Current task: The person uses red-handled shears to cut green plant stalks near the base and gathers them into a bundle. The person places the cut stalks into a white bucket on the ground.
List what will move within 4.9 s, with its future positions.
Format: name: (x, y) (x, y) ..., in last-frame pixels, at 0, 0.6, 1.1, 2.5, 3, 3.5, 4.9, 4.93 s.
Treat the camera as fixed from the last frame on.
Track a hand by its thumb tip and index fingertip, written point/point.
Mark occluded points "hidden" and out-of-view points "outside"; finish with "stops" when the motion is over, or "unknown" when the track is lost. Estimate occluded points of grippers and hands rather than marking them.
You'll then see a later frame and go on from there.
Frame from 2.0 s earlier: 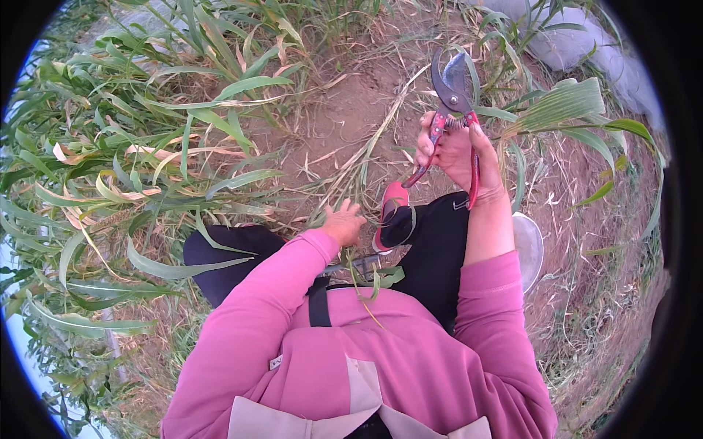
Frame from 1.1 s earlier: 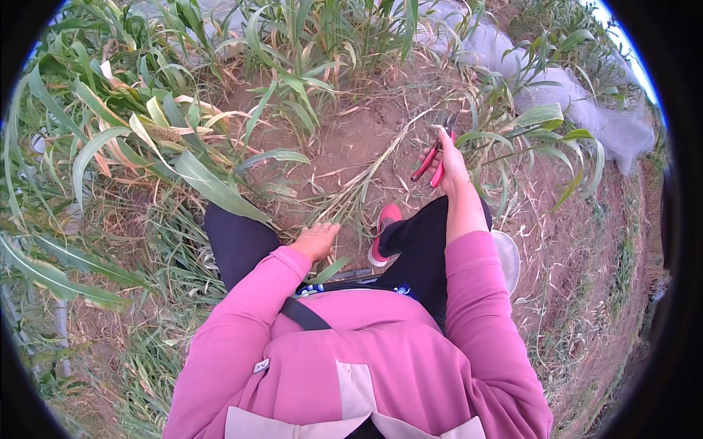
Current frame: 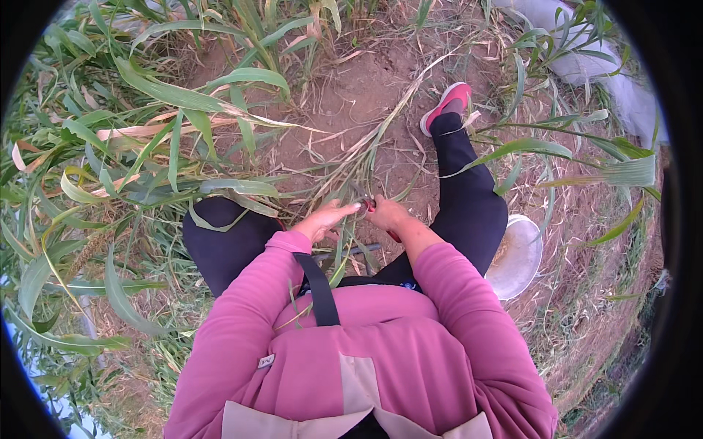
red-handled pruning shears: (370, 206) (393, 205) (382, 199) (444, 103) (443, 106) (456, 108) (435, 122) (436, 122)
bundle of thin green and dry stalks: (354, 170) (354, 170) (354, 170) (365, 150) (367, 153) (376, 136) (360, 132) (358, 134)
left hand: (355, 206)/(342, 205) (356, 209)/(355, 217) (332, 236)/(331, 230) (376, 177)/(375, 175) (360, 164)/(357, 167) (375, 138)/(375, 147) (357, 130)/(358, 130) (355, 132)/(358, 132)
right hand: (364, 216)/(379, 203) (377, 198)/(385, 211) (370, 201)/(384, 211) (437, 105)/(431, 108) (437, 109)/(432, 110) (450, 107)/(442, 107) (423, 112)/(426, 120) (423, 113)/(425, 121)

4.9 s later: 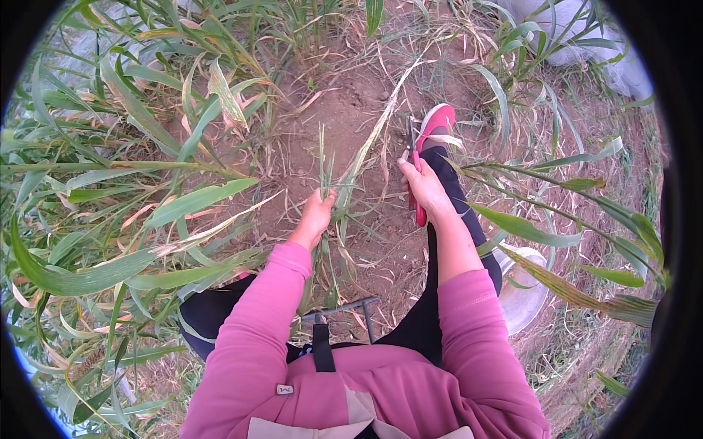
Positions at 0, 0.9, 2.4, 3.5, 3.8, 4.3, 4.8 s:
red-handled pruning shears: (416, 170) (407, 121) (381, 113) (375, 203) (407, 196) (408, 208) (385, 204)
bundle of thin green and dry stalks: (335, 195) (297, 180) (258, 158) (313, 209) (324, 232) (312, 223) (304, 212)
left hand: (330, 197)/(333, 195) (287, 195)/(293, 193) (270, 211)/(266, 198) (305, 229)/(299, 218) (316, 249)/(312, 242) (312, 236)/(317, 239) (304, 227)/(306, 229)
right hand: (400, 165)/(405, 169) (397, 113)/(403, 125) (378, 101)/(372, 109) (372, 212)/(380, 197) (389, 201)/(395, 198) (397, 210)/(405, 211) (373, 198)/(379, 206)

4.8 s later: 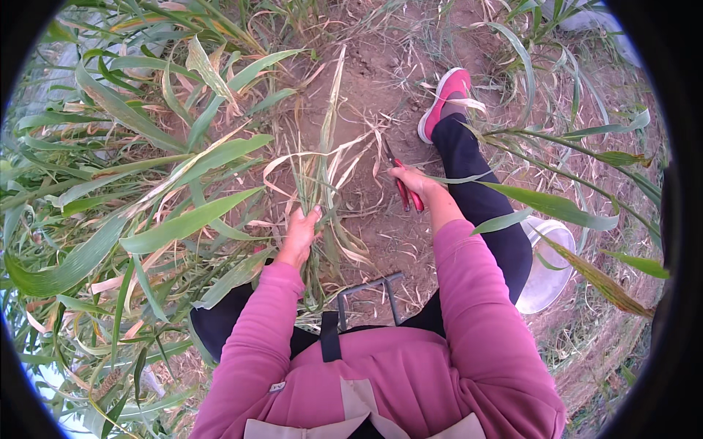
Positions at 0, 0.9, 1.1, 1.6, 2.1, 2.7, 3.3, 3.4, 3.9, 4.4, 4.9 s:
red-handled pruning shears: (401, 176) (392, 173) (391, 168) (429, 134) (450, 160) (450, 167) (441, 197) (440, 200) (382, 211) (371, 205) (380, 211)
bundle of thin green and dry stalks: (315, 192) (310, 194) (310, 195) (207, 253) (145, 414) (236, 410) (218, 396) (223, 386) (223, 386) hidden hidden
left hand: (317, 208)/(320, 209) (315, 215)/(316, 216) (318, 215)/(318, 214) (222, 233)/(226, 219) (130, 427)/(123, 421) (254, 407)/(247, 406) (254, 386)/(249, 375) (251, 372)/(246, 360) (223, 373)/(224, 372) (296, 268)/(296, 261) (279, 270)/(274, 257)
right hand: (388, 171)/(395, 178) (381, 173)/(387, 177) (380, 166)/(384, 170) (422, 130)/(411, 132) (449, 147)/(439, 146) (434, 159)/(434, 156) (429, 187)/(434, 184) (429, 190)/(434, 187) (373, 202)/(364, 200) (368, 189)/(347, 190) (370, 197)/(364, 203)

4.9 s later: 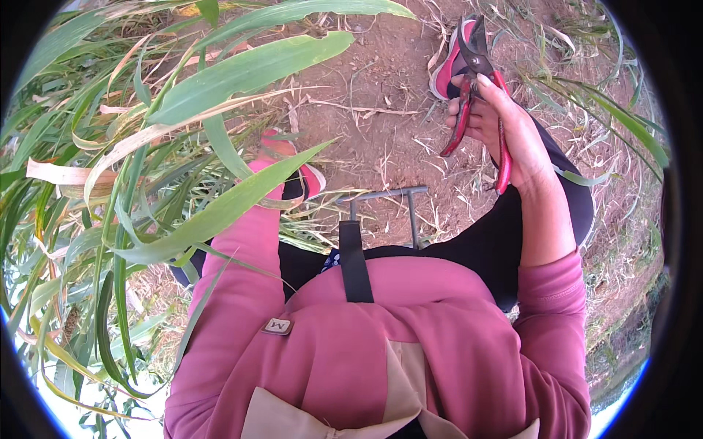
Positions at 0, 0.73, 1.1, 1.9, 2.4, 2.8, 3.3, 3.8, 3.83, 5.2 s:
red-handled pruning shears: (479, 97) (393, 155) (371, 156) (409, 96) (403, 112) (399, 115) (379, 117) (313, 106) (312, 107) (294, 141)
leafy green stalk: (209, 154) (179, 164) (172, 183) (108, 174) (179, 270) hidden hidden hidden hidden hidden
bundle of leafy green stalks: hidden hidden hidden hidden hidden hidden (140, 146) (162, 190) (162, 191) (153, 182)
left hand: (288, 163)/(283, 147) (238, 167)/(236, 161) (250, 166)/(248, 157) (144, 190)/(145, 176) (209, 293)/(209, 280) (196, 262)/(193, 253) (231, 138)/(211, 100) (210, 170)/(206, 163) (210, 171)/(206, 165) (200, 170)/(198, 171)
right hand: (481, 75)/(453, 85) (398, 159)/(397, 143) (373, 158)/(372, 148) (406, 114)/(423, 98) (403, 130)/(416, 105) (398, 134)/(413, 109) (381, 134)/(397, 113) (318, 110)/(319, 95) (314, 107)/(315, 94) (280, 134)/(289, 146)

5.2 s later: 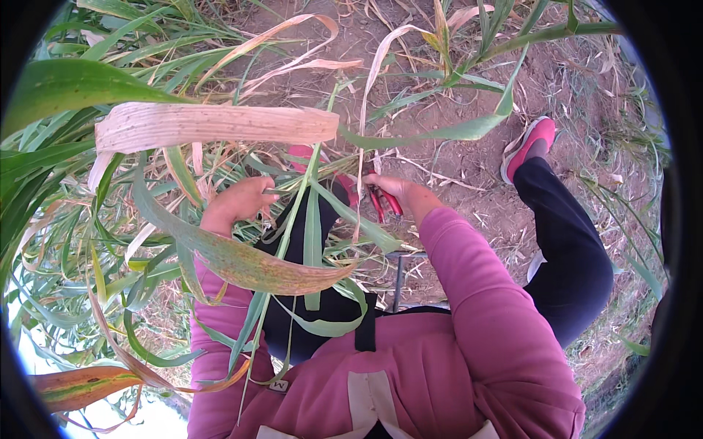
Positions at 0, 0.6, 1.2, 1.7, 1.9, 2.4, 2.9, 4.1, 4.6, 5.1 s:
red-handled pruning shears: (376, 192) (400, 191) (456, 168) (434, 148) (431, 142) (465, 132) (456, 85) (432, 102) (437, 116) (558, 166)
bundle of leafy green stalks: (225, 198) (231, 190) (421, 115) (309, 101) (305, 106) (302, 99) (316, 102) (361, 111) (278, 122) (281, 204)
left hand: (278, 197)/(272, 196) (274, 195)/(274, 182) (477, 109)/(471, 100) (359, 95)/(353, 85) (355, 103)/(351, 95) (358, 115)/(344, 93) (368, 135)/(377, 117) (418, 148)/(423, 138) (371, 144)/(362, 133) (420, 177)/(423, 167)
right hand: (364, 181)/(368, 196) (386, 181)/(389, 188) (453, 155)/(445, 163) (428, 132)/(427, 149) (422, 121)/(422, 138) (460, 119)/(453, 126) (454, 58)/(444, 69) (426, 115)/(432, 98) (439, 130)/(440, 111) (559, 141)/(562, 130)

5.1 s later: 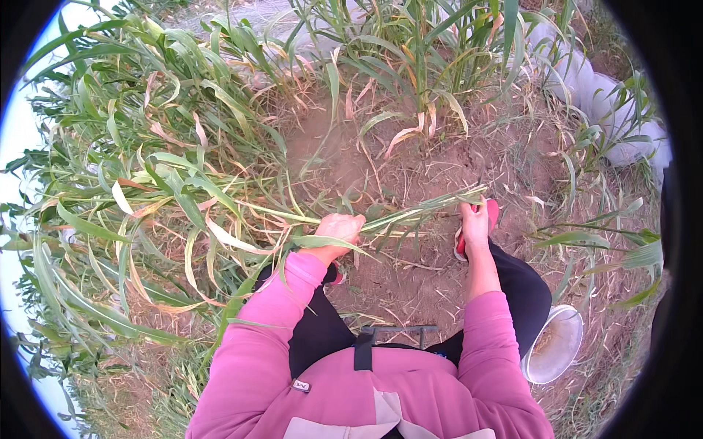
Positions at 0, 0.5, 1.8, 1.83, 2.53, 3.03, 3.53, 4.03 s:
red-handled pruning shears: (470, 219) (514, 231) (503, 227) (503, 228) (359, 349) (336, 313) (328, 323) (365, 318)
bundle of leafy green stalks: (280, 219) (171, 51) (155, 294) (154, 296) (185, 300) (204, 332) (220, 328) (226, 331)
right hand: (462, 201)/(469, 194) (526, 206)/(524, 202) (499, 212)/(494, 211) (499, 212)/(494, 212) (360, 368)/(361, 343) (339, 331)/(345, 310) (341, 334)/(343, 317) (362, 340)/(366, 317)

